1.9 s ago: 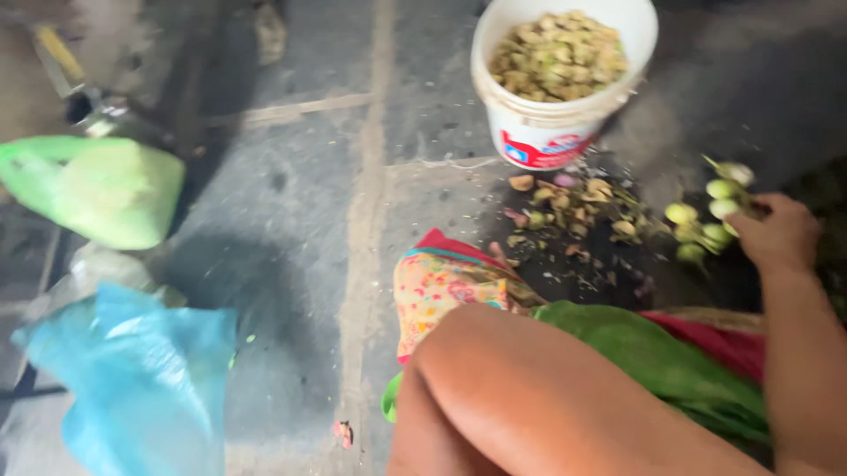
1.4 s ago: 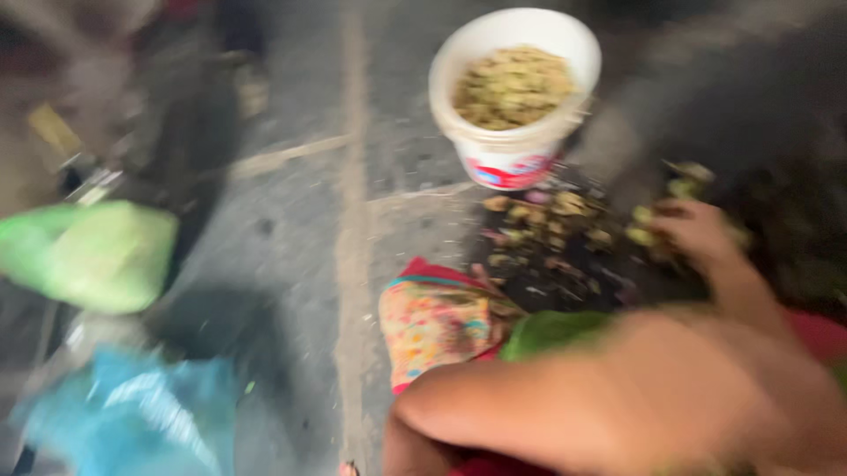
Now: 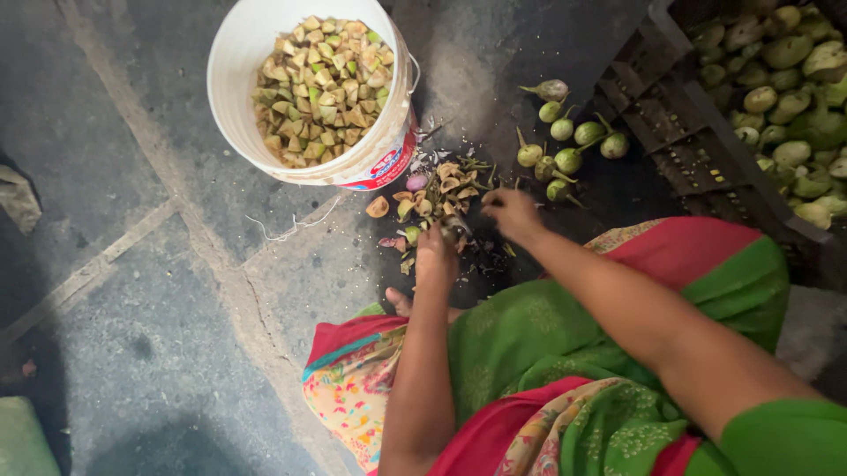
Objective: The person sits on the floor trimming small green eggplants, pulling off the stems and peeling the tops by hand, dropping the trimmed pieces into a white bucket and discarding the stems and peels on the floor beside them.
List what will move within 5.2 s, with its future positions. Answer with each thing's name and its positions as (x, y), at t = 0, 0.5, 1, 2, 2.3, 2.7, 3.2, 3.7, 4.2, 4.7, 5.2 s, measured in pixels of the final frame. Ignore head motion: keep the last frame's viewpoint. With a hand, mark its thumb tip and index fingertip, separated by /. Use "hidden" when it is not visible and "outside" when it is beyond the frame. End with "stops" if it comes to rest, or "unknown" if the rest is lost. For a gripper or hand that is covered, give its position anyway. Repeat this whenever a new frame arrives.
small green eggplant: (457, 227) (469, 225) (468, 224) (470, 228) (429, 202) (445, 221) (466, 216) (464, 220) (446, 208) (464, 211) (466, 218)
cut eggplant half: hidden hidden hidden hidden (471, 183) (496, 214) hidden hidden hidden hidden hidden
left hand: (454, 244)/(440, 217) (476, 242)/(455, 213) (470, 238)/(455, 214) (458, 218)/(467, 216) (423, 210)/(418, 191) (436, 222)/(437, 198) (471, 225)/(458, 207) (466, 230)/(456, 214) (452, 210)/(445, 201) (472, 225)/(458, 204) (464, 228)/(459, 218)
right hand: (481, 210)/(481, 204) (478, 238)/(462, 211) (485, 233)/(467, 213) (468, 213)/(465, 219) (481, 174)/(466, 170) (494, 213)/(481, 192) (479, 226)/(470, 208) (480, 221)/(470, 209) (470, 199)/(465, 189) (475, 218)/(471, 203) (479, 220)/(474, 211)

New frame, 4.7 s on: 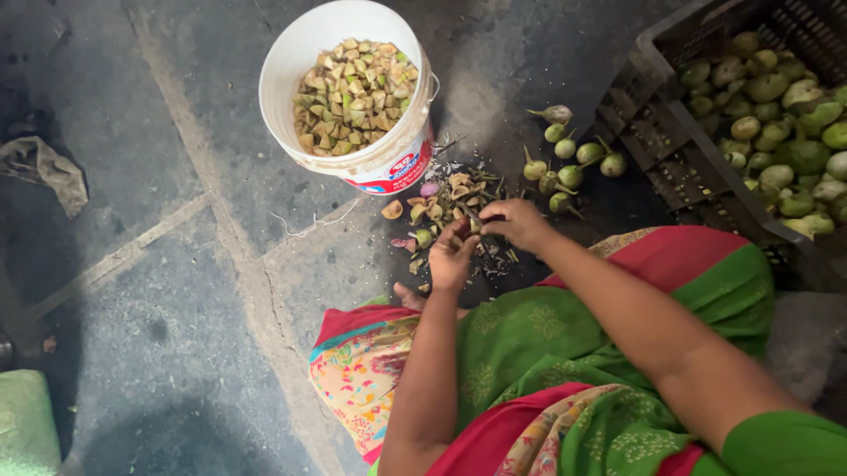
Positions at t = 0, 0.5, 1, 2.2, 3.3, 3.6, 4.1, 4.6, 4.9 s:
small green eggplant: (472, 223) (474, 230) (480, 245) (471, 231) (478, 223) (476, 235) (467, 239) (477, 231) (475, 230)
left hand: (479, 237)/(467, 217) (472, 239)/(468, 229) (473, 235)/(479, 238) (469, 235)/(467, 225) (469, 229)/(467, 223) (469, 229)/(469, 225) (455, 223)/(472, 223) (475, 240)/(470, 224) (475, 241)/(467, 229)
right hand: (483, 230)/(480, 217) (487, 232)/(482, 223) (481, 232)/(483, 243) (485, 231)/(480, 224) stops

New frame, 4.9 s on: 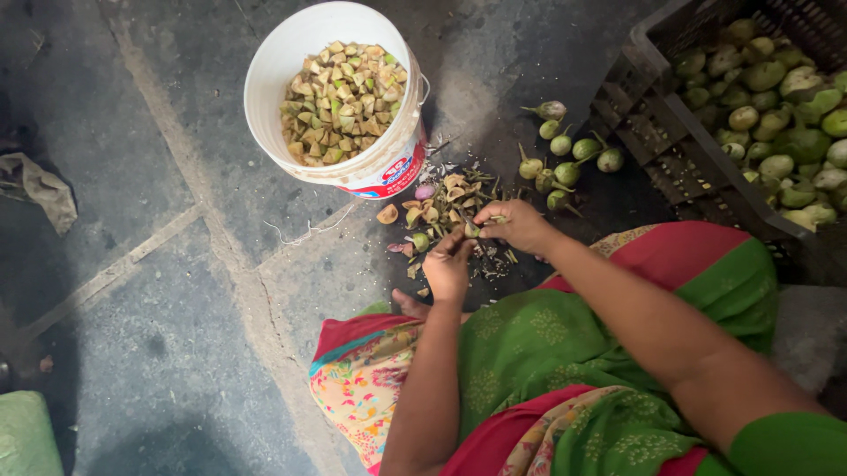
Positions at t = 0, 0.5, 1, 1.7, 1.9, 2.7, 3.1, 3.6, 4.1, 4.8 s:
small green eggplant: (471, 230) (470, 235) (468, 233) (474, 236) (474, 233) (472, 238) (476, 222) (476, 237) (506, 215) hidden
left hand: (472, 242)/(463, 230) (468, 245)/(464, 237) (467, 236)/(466, 229) (476, 243)/(475, 230) (471, 237)/(468, 226) (470, 244)/(467, 236) (468, 234)/(464, 223) (475, 238)/(475, 235) (492, 243)/(491, 229) (496, 252)/(485, 252)
right hand: (480, 235)/(474, 225) (480, 236)/(476, 233) (477, 228)/(474, 228) (480, 236)/(476, 230) (482, 232)/(475, 224) (479, 233)/(475, 228) (479, 228)/(471, 217) (477, 234)/(472, 226) (502, 230)/(500, 222) (496, 170)/(492, 163)

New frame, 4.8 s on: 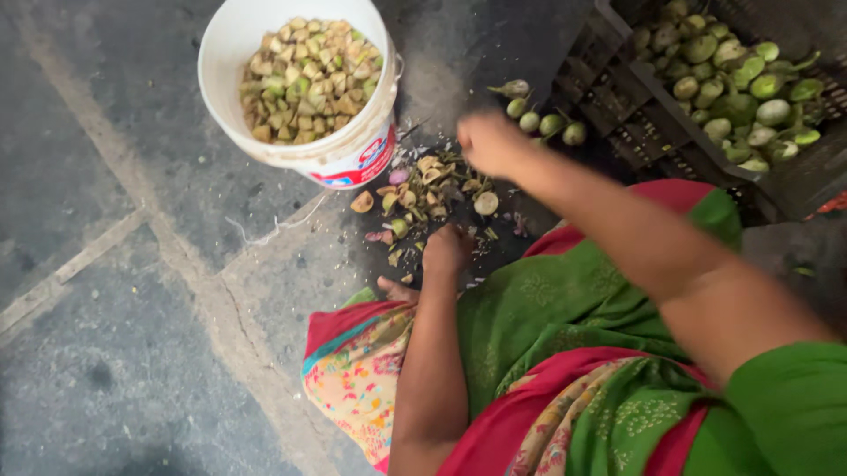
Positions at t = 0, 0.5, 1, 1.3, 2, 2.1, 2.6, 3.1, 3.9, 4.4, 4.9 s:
cut eggplant half: (486, 202) (486, 202) (480, 208) (476, 212) (468, 220) (466, 215) (459, 201) (451, 199) (456, 206) (450, 203) (449, 200)
left hand: (469, 235)/(458, 236) (459, 236)/(448, 236) (451, 238)/(440, 236) (450, 238)/(439, 234) (455, 226)/(446, 213) (452, 222)/(443, 207) (447, 223)/(436, 209) (434, 219)/(429, 210) (445, 215)/(434, 199) (444, 220)/(439, 215) (444, 221)/(441, 217)
right hand: (467, 150)/(463, 144) (469, 210)/(460, 203) (459, 209)/(437, 199) (454, 205)/(439, 194) (464, 220)/(453, 196) (460, 219)/(450, 201) (461, 215)/(451, 203) (442, 208)/(437, 201) (452, 209)/(447, 197) (457, 212)/(453, 203) (455, 212)/(450, 212)

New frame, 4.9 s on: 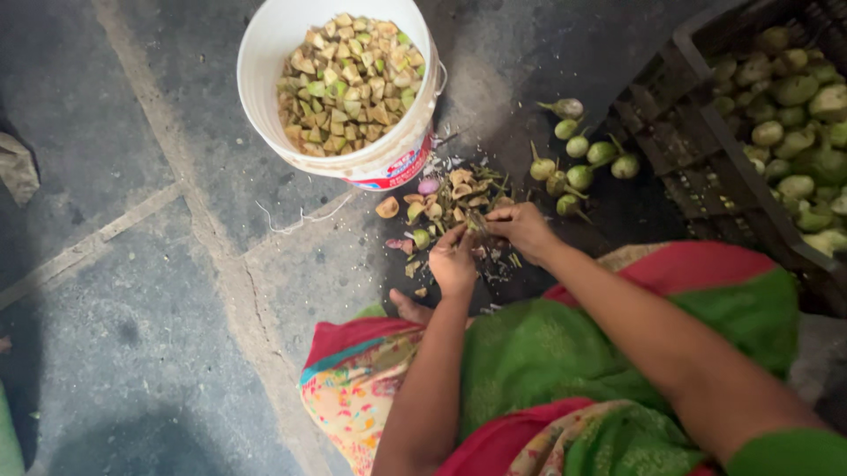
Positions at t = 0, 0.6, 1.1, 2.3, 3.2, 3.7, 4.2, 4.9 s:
cut eggplant half: (475, 226) (474, 234) (477, 227) (470, 237) (470, 220) (480, 234) (463, 242) (472, 223)
left hand: (472, 233)/(470, 228) (474, 236)/(473, 231) (474, 229)/(474, 223) (468, 234)/(465, 229) (465, 220)/(462, 215) (479, 232)/(471, 229) (440, 219)/(468, 216) (471, 233)/(463, 220)
right hand: (485, 226)/(479, 225) (482, 234)/(481, 236) (485, 224)/(477, 216) (477, 233)/(474, 226) (472, 222)/(466, 212) (476, 224)/(473, 227) (477, 246)/(476, 237) (481, 226)/(475, 215)

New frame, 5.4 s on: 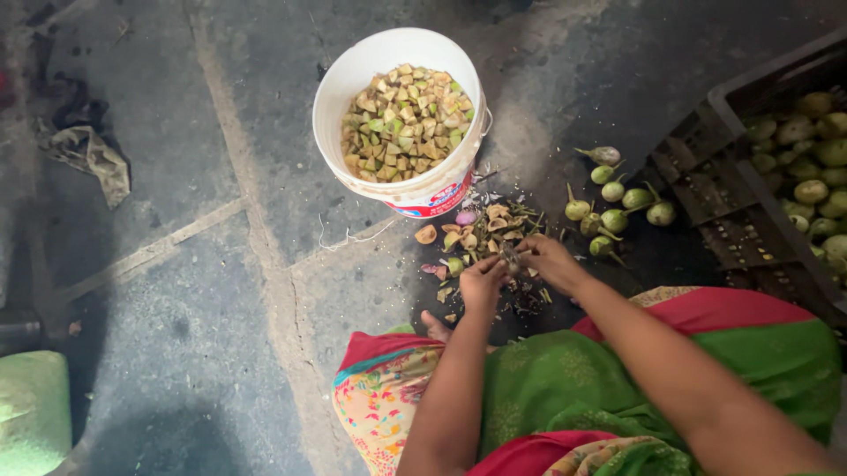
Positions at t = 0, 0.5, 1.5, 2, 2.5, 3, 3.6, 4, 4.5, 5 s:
cut eggplant half: (510, 260) (508, 269) (503, 258) (510, 259) (506, 254) (520, 279) (446, 89) hidden hidden hidden
small green eggplant: (601, 246) (601, 246) (601, 246) (601, 246) (601, 246) (601, 246) (601, 246) (601, 246) (603, 245) (507, 281)
left hand: (506, 256)/(506, 251) (512, 273)/(509, 259) (500, 258)/(500, 250) (504, 260)/(502, 250) (501, 260)/(502, 252) (515, 278)/(514, 276) (524, 284)/(517, 280) (530, 297)/(515, 289) (523, 286)/(513, 280) (511, 288)/(510, 260)
right hand: (513, 256)/(510, 256) (512, 263)/(510, 265) (510, 257)/(506, 252) (515, 263)/(512, 249) (511, 258)/(505, 248) (511, 279)/(516, 275) (469, 89)/(478, 24) (621, 267)/(633, 248) (591, 246)/(611, 242) (518, 274)/(517, 270)

